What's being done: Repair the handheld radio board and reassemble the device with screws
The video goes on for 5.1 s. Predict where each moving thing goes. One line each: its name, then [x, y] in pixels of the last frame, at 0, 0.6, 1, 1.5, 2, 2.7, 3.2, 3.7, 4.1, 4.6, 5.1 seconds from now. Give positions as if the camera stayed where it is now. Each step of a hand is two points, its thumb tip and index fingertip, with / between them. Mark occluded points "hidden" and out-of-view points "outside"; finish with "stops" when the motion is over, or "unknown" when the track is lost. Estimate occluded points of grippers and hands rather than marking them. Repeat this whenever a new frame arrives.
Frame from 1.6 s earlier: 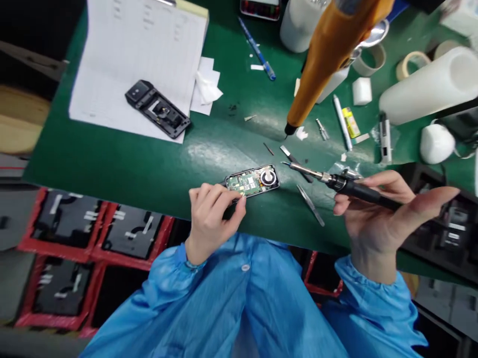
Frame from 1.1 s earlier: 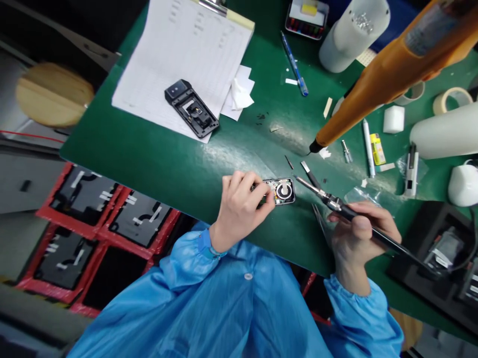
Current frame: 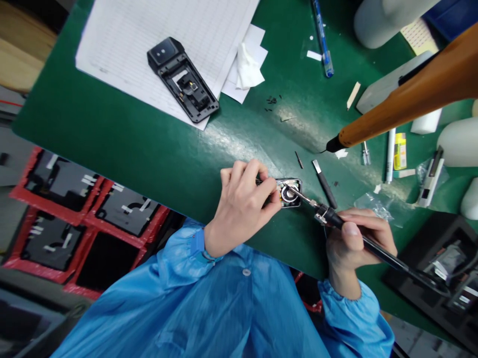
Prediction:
open radio body with green circuit board: [281, 193] [281, 193] [281, 193] [281, 193] [281, 193] [281, 193] [281, 193] [281, 193] [277, 192] [271, 195] [260, 197]
black soldering iron: [342, 225] [340, 224] [339, 222] [338, 222] [339, 222] [342, 222] [340, 221] [339, 220] [364, 221] [370, 225] [374, 228]
left hand: [269, 184]/[269, 195] [270, 184]/[269, 194] [270, 183]/[269, 195] [270, 183]/[269, 194] [269, 183]/[269, 194] [269, 183]/[269, 193] [269, 182]/[271, 191] [269, 182]/[272, 189] [277, 201]/[271, 207] [262, 206]/[265, 211] [231, 194]/[233, 204]
right hand: [348, 218]/[342, 218] [344, 216]/[341, 217] [343, 216]/[339, 217] [340, 217]/[339, 217] [342, 217]/[340, 218] [347, 219]/[343, 221] [343, 215]/[341, 219] [341, 215]/[340, 217] [376, 225]/[365, 226] [381, 227]/[371, 225] [387, 231]/[377, 230]

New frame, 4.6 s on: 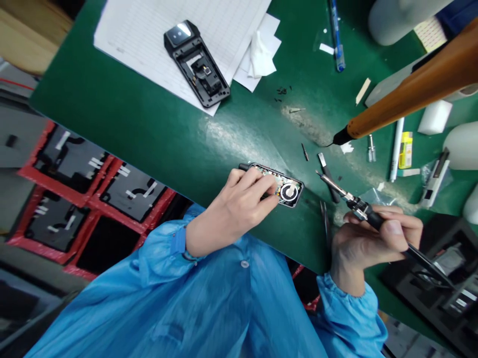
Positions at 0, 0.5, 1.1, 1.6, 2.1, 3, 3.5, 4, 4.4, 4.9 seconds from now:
open radio body with green circuit board: [276, 185] [266, 184] [276, 192] stops
black soldering iron: [373, 219] [377, 222] [377, 221] [378, 221] [365, 223] [333, 220] [330, 217] [329, 217] [328, 217] [334, 218]
left hand: [266, 195]/[269, 201] [237, 181]/[239, 190] [250, 190]/[253, 197] [255, 170]/[259, 176] [258, 196]/[256, 204] stops
right hand: [383, 221]/[374, 219] [390, 224]/[379, 224] [389, 223]/[379, 222] [390, 223]/[378, 221] [397, 235]/[364, 217] [339, 214]/[337, 216] [337, 211]/[333, 215] [336, 212]/[334, 214] [337, 211]/[333, 214] [345, 213]/[339, 216]

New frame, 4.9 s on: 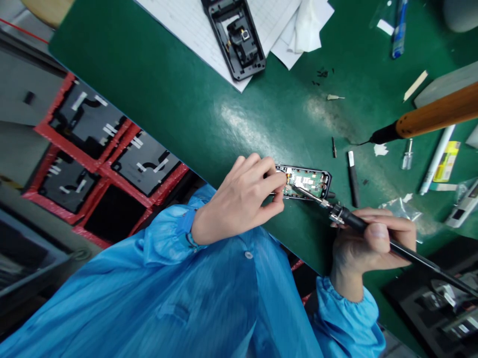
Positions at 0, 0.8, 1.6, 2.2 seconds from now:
black soldering iron: [356, 224] [354, 222] [356, 222] [451, 239]
left hand: [277, 185]/[275, 196] [277, 184]/[276, 195] [275, 185]/[274, 198] [303, 140]/[299, 142]
right hand: [371, 220]/[363, 222] [369, 219]/[362, 221] [371, 220]/[364, 222] outside/[443, 246]

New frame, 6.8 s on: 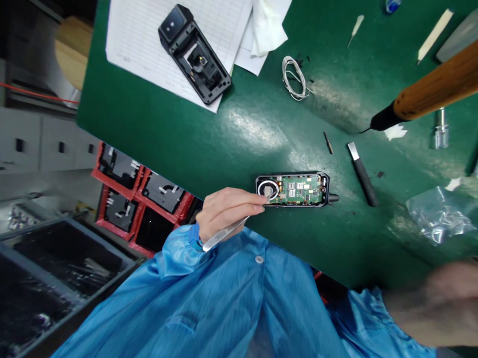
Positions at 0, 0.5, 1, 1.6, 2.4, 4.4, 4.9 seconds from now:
black soldering iron: hidden hidden [383, 245] [359, 235] [354, 232] [395, 247] [401, 245]
metal tweezers: [238, 224] [246, 235] [251, 237] [252, 238] [253, 239] [233, 217] [238, 235]
left hand: [250, 214]/[250, 220] [267, 221]/[269, 221] [262, 223]/[274, 216] [263, 223]/[273, 218] [262, 217]/[274, 216] [257, 197]/[255, 201] [261, 215]/[263, 214]

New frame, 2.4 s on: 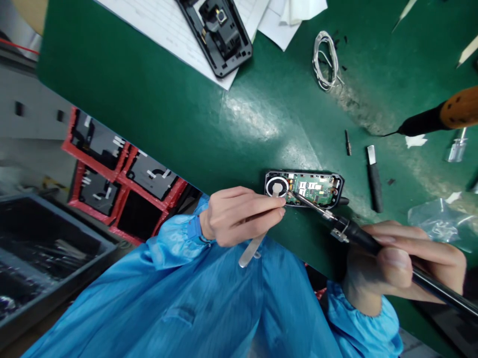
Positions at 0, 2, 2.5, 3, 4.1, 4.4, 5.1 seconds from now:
black soldering iron: [364, 239] [398, 255] [408, 255] hidden [328, 203] [343, 209] [339, 205]
metal tweezers: [259, 239] [240, 215] [245, 234] [240, 232] [250, 228] stops
left hand: [271, 216]/[283, 216] [267, 195]/[266, 199] [271, 215]/[273, 214] [272, 207]/[272, 213] [275, 209]/[278, 214] stops
right hand: [391, 249]/[367, 246] [450, 277]/[406, 274] [422, 279]/[405, 258] unknown

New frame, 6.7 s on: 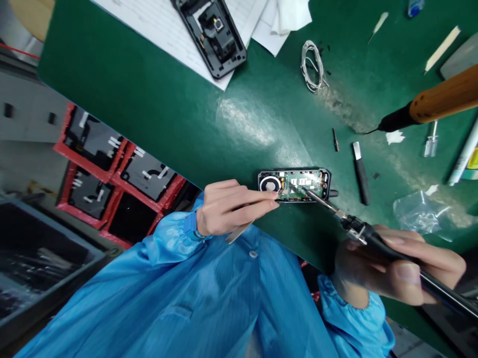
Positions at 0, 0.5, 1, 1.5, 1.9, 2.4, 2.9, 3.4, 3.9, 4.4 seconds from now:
open radio body with green circuit board: [295, 185] [295, 185] [295, 185] [295, 185] [295, 185] [293, 187] [291, 188] [295, 190] [291, 197] [291, 195]
black soldering iron: [375, 243] [352, 236] [350, 233] [351, 233] [364, 239] [420, 243] [449, 263] [459, 263] [454, 263] [461, 266]
metal tweezers: [249, 222] [250, 223] [251, 223] [251, 223] [250, 223] [257, 189] [280, 163] [272, 177] [288, 194] [300, 212]
left hand: [267, 204]/[276, 205] [267, 206]/[276, 206] [267, 205]/[276, 205] [269, 207]/[276, 207] [268, 205]/[276, 208] [270, 203]/[251, 203] [262, 183]/[277, 174] [288, 194]/[273, 196] [287, 193]/[280, 205] [295, 206]/[282, 222]
right hand: [401, 257]/[380, 242] [367, 245]/[358, 232] [365, 242]/[354, 229] [364, 242]/[356, 234] [379, 250]/[366, 245] [429, 274]/[435, 249] [443, 293]/[471, 276] [439, 285]/outside [440, 285]/[456, 264] [444, 289]/outside

